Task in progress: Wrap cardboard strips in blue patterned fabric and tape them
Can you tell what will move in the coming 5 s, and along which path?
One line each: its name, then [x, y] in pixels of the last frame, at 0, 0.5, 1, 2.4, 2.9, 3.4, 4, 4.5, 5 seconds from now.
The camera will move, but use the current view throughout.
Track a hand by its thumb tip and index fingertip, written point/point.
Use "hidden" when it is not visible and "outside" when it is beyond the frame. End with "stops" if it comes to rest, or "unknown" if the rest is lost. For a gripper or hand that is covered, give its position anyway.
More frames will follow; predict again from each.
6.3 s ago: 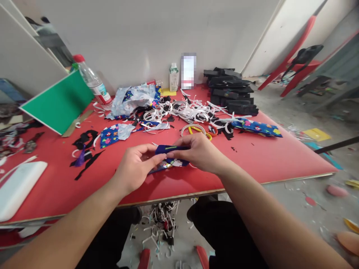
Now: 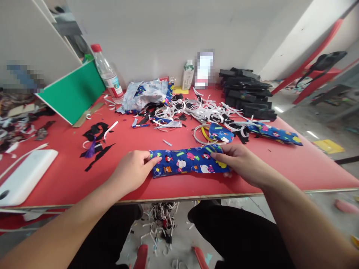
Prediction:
long blue patterned fabric strip: [188, 161] [188, 162] [187, 158] [171, 149] [165, 145] [161, 152] [189, 161] [227, 207] [194, 179]
left hand: [159, 158]/[143, 168] [159, 159]/[144, 169] [159, 155]/[141, 167] [142, 148]/[148, 142] [130, 132]/[130, 136] [146, 121]/[142, 124] [164, 156]/[149, 171] [196, 230]/[190, 189] [196, 172]/[194, 170]
right hand: [205, 154]/[212, 162] [205, 156]/[217, 162] [209, 154]/[218, 160] [195, 162]/[192, 159] [199, 148]/[197, 142] [183, 164]/[177, 153] [220, 146]/[213, 144] [216, 169]/[216, 158] [191, 155]/[189, 161]

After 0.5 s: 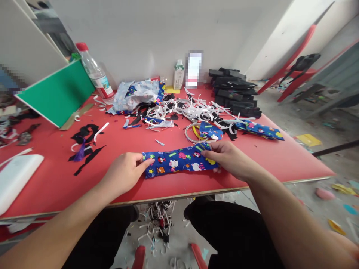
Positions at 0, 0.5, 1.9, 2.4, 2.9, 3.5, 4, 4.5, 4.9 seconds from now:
long blue patterned fabric strip: [179, 161] [178, 158] [162, 149] [156, 145] [153, 153] [180, 160] [213, 202] [184, 177] [204, 182]
left hand: [152, 159]/[136, 171] [150, 156]/[133, 169] [134, 149]/[140, 143] [119, 134]/[120, 138] [136, 122]/[133, 125] [155, 157]/[140, 172] [186, 226]/[180, 187] [186, 171]/[185, 169] [150, 174]/[145, 155]
right hand: [195, 155]/[207, 160] [198, 153]/[208, 158] [187, 161]/[183, 158] [189, 147]/[188, 142] [174, 163]/[169, 152] [209, 144]/[203, 142] [202, 167]/[203, 156] [179, 155]/[179, 160] [186, 171]/[190, 165]

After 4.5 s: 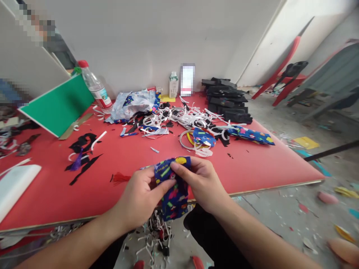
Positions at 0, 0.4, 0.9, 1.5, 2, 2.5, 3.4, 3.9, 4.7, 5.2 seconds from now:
long blue patterned fabric strip: [173, 185] [193, 190] [173, 225] [167, 178] [164, 168] [180, 152] [171, 178] [167, 177] [165, 171] [169, 173]
left hand: [175, 179]/[175, 177] [144, 182]/[139, 164] [155, 191]/[154, 210] [141, 166]/[138, 179] [150, 172]/[158, 163] [155, 158]/[158, 169] [149, 173]/[147, 159] unknown
right hand: [168, 164]/[169, 169] [175, 180]/[181, 173] [157, 214]/[161, 209] [171, 164]/[176, 170] [151, 174]/[156, 184] [191, 133]/[197, 133] [170, 160]/[177, 170] [171, 158]/[179, 169] [170, 158]/[178, 166] unknown

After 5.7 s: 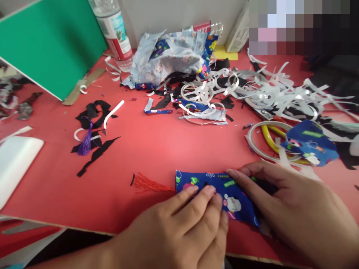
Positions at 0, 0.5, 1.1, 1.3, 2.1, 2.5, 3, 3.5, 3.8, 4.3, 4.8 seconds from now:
long blue patterned fabric strip: [224, 196] [249, 198] [235, 196] [235, 200] [233, 204] [242, 208] [249, 204] [252, 200] [250, 196] [244, 198] [245, 198]
left hand: [213, 245]/[220, 210] [169, 212]/[178, 205] [170, 211]/[179, 206] [169, 212]/[180, 208] [166, 218]/[177, 212] [179, 213]/[182, 209] [189, 209]/[193, 202] [181, 216]/[192, 212] [170, 221]/[192, 208] stops
right hand: [229, 172]/[238, 177] [206, 220]/[193, 213] [202, 215]/[190, 214] [198, 215]/[193, 215] [208, 222]/[198, 211] [189, 232]/[192, 206] [206, 216]/[201, 205] [212, 212]/[205, 212] [212, 212]/[203, 208] [208, 213]/[202, 215] [205, 215]/[196, 209]

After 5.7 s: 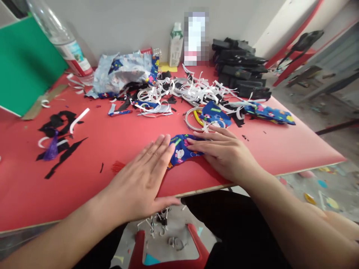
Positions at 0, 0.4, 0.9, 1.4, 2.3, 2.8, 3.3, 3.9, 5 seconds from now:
fabric-covered cardboard strip with red tassel: hidden hidden hidden hidden hidden [192, 162] [177, 169] [185, 134] [176, 154]
long blue patterned fabric strip: [182, 148] [188, 145] [190, 148] [186, 150] [198, 151] [225, 210] [189, 209] [191, 195] [176, 189]
left hand: [181, 200]/[173, 153] [179, 207]/[178, 151] [183, 202]/[172, 145] [165, 209]/[168, 160] [175, 168]/[176, 137] [170, 146]/[177, 144] [181, 140]/[177, 146] [183, 147]/[166, 134] [189, 159]/[184, 162]
right hand: [203, 145]/[187, 147] [210, 153]/[190, 147] [165, 189]/[172, 140] [164, 195]/[175, 142] [158, 205]/[159, 153] [200, 159]/[186, 153] [177, 176]/[177, 171] [177, 153]/[181, 157] [185, 148]/[183, 143]

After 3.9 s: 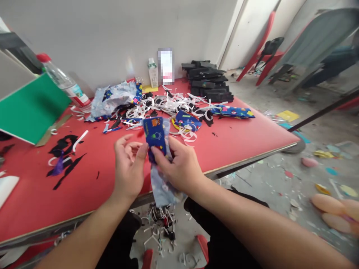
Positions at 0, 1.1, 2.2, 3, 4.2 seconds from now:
fabric-covered cardboard strip with red tassel: [155, 138] [149, 153] [133, 146] [132, 145] [118, 142]
small blue patterned fabric piece: [187, 121] [187, 121] [200, 113] hidden [185, 115]
long blue patterned fabric strip: [163, 183] [151, 179] [143, 171] [141, 173] [114, 143]
scissors with yellow and red handles: [176, 123] [176, 123] [176, 123] [177, 110] [143, 116]
left hand: [148, 147]/[141, 141] [156, 155]/[158, 160] [140, 147]/[143, 151] [141, 151]/[147, 154] [125, 141]/[124, 148]
right hand: [149, 153]/[155, 156] [152, 148]/[155, 146] [203, 111]/[201, 103] [180, 113]/[180, 107] [150, 104]/[155, 123]

